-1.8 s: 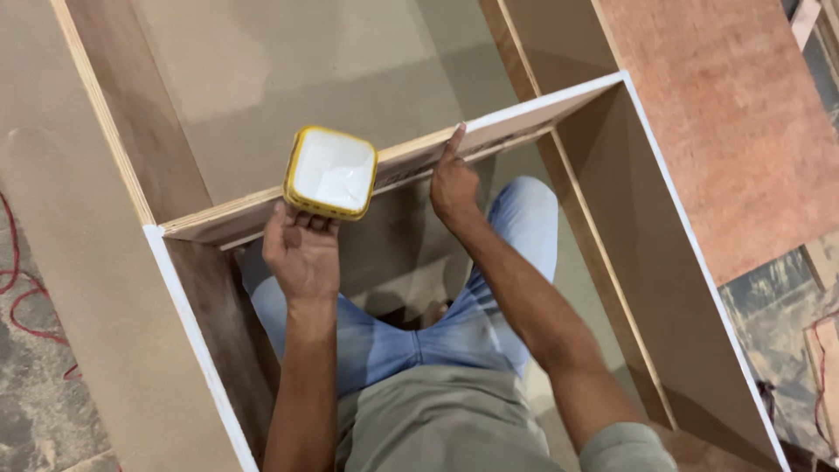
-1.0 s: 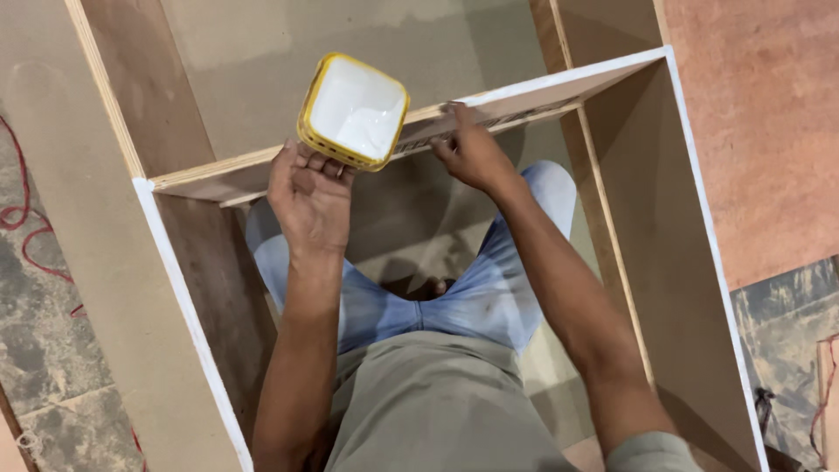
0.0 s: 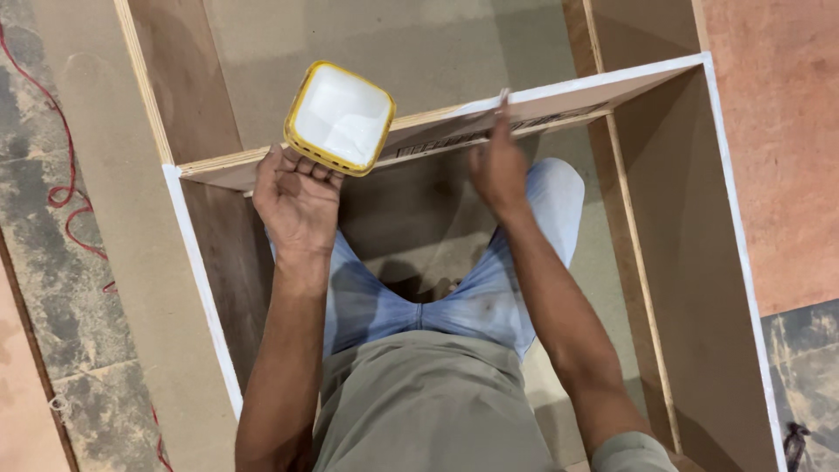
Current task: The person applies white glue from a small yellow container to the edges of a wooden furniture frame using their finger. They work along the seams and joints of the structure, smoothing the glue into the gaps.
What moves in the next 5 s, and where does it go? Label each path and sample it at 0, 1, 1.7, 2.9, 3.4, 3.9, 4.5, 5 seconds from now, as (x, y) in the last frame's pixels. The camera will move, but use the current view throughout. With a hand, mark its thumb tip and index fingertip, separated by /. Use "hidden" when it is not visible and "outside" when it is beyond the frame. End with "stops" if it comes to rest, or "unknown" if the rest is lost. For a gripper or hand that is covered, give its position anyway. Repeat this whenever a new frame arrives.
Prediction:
small yellow glue container: (340, 118) (318, 131) (305, 135) (301, 139) (300, 149) (292, 130) (210, 139) (192, 154)
left hand: (271, 149)/(287, 161) (255, 166)/(277, 172) (244, 173)/(268, 172) (243, 178)/(267, 171) (259, 173)/(272, 179) (240, 173)/(264, 162) (146, 187)/(177, 191) (124, 205)/(160, 202)
right hand: (469, 151)/(502, 94) (406, 160)/(420, 101) (399, 159)/(409, 96) (410, 173)/(413, 131) (384, 209)/(344, 149) (365, 188)/(349, 128) (386, 161)/(421, 105) (386, 164)/(400, 115)

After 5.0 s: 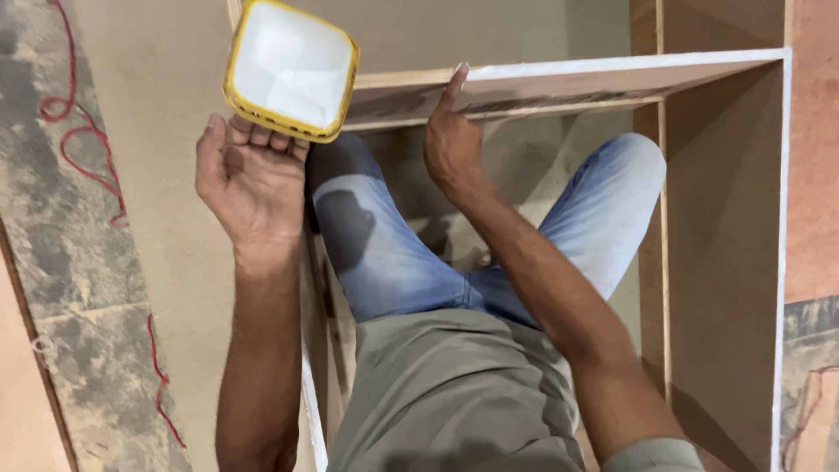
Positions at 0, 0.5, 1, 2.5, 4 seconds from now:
small yellow glue container: (291, 69) (297, 71) (311, 70) (272, 91) (279, 118)
left hand: (209, 118)/(248, 120) (219, 121)/(255, 123) (235, 118)/(270, 108) (204, 146)/(233, 145) (246, 157)/(245, 155)
right hand: (443, 122)/(473, 70) (422, 133)/(443, 78) (469, 119)/(505, 61) (398, 135)/(430, 72) (392, 178)/(379, 120)

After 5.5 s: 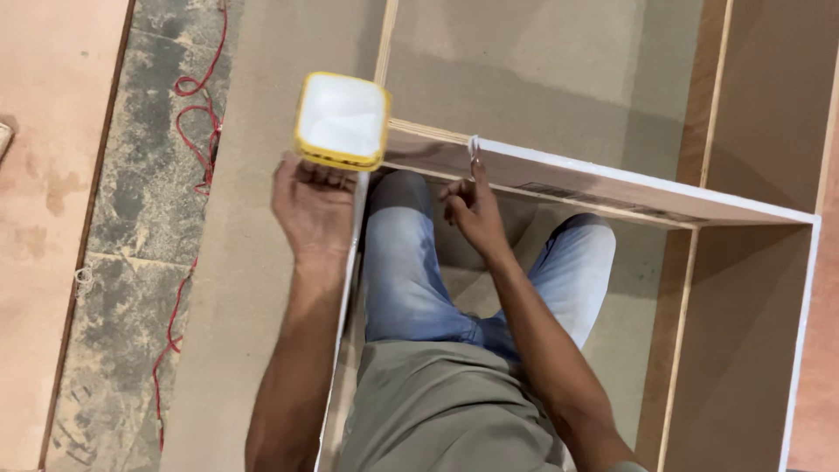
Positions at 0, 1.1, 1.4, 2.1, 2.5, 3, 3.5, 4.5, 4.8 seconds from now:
small yellow glue container: (342, 122) (306, 139) (301, 141) (302, 148) (302, 149) (301, 147) (313, 144) (318, 126) (312, 139)
left hand: (286, 152)/(308, 152) (256, 168)/(287, 165) (253, 168)/(282, 165) (252, 172)/(281, 170) (251, 173)/(278, 172) (251, 175)/(278, 169) (256, 170)/(273, 168) (267, 161)/(286, 144) (260, 172)/(280, 159)
right hand: (453, 194)/(475, 141) (422, 191)/(445, 136) (450, 182)/(494, 138) (425, 182)/(464, 136) (398, 179)/(425, 121) (397, 162)/(425, 104) (416, 193)/(433, 136) (408, 202)/(387, 162) (403, 180)/(421, 118)

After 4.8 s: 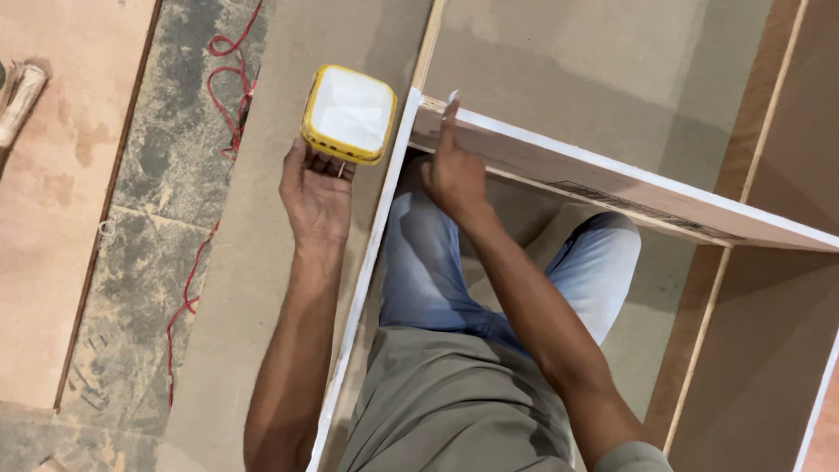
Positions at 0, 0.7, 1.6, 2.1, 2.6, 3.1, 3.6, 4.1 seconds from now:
small yellow glue container: (349, 114) (335, 126) (334, 132) (331, 129) (330, 114) (336, 113) (329, 112) (325, 117)
left hand: (293, 144)/(313, 131) (282, 155)/(298, 148) (282, 160)/(300, 148) (283, 160)/(298, 148) (283, 145)/(300, 133) (289, 146)/(304, 132) (282, 146)/(299, 134) (278, 147)/(295, 137)
right hand: (433, 165)/(460, 103) (429, 157)/(440, 105) (426, 159)/(449, 94) (472, 100)/(453, 46) (460, 63)/outside (481, 80)/(453, 32) (468, 80)/(447, 36) (418, 153)/(427, 101)

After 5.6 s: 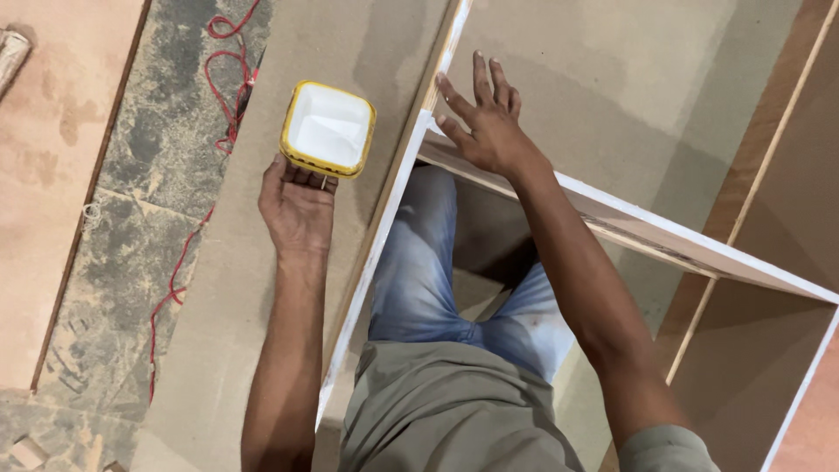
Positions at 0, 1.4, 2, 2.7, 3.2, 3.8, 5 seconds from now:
small yellow glue container: (328, 128) (336, 130) (350, 120) (393, 114) (531, 161) (822, 262) hidden
left hand: (275, 158)/(294, 145) (281, 158)/(298, 150) (293, 149)/(311, 141) (328, 131)/(347, 125) (471, 165)/(485, 177) (761, 224)/(793, 216) unknown
right hand: (443, 126)/(440, 84) (439, 153)/(478, 112) (480, 187)/(507, 151) (603, 218)/(664, 209) (592, 221)/(664, 197) (818, 396)/outside outside

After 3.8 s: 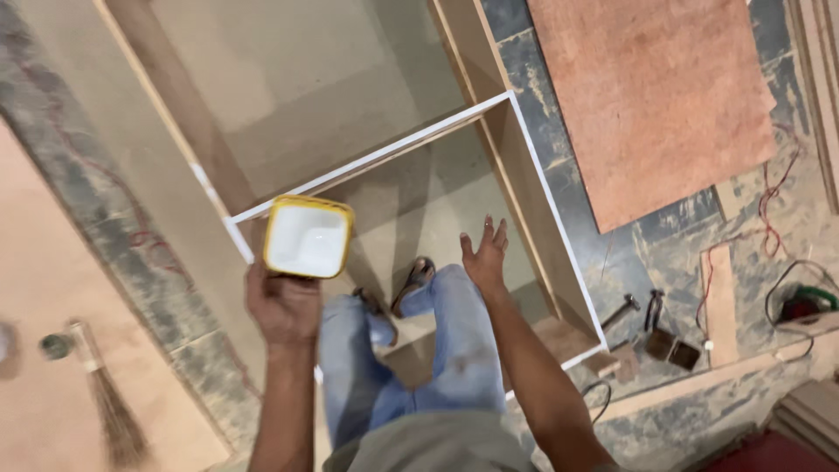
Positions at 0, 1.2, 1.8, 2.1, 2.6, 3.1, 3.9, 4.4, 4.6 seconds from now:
small yellow glue container: (308, 237) outside outside outside outside outside outside (473, 16) (473, 10)
left hand: (255, 262)/(272, 245) outside outside outside outside outside outside outside outside
right hand: (456, 224)/(490, 198) outside outside outside outside (497, 95)/(504, 97) (495, 106)/(516, 138) (498, 123)/(525, 145) (490, 124)/(520, 143)

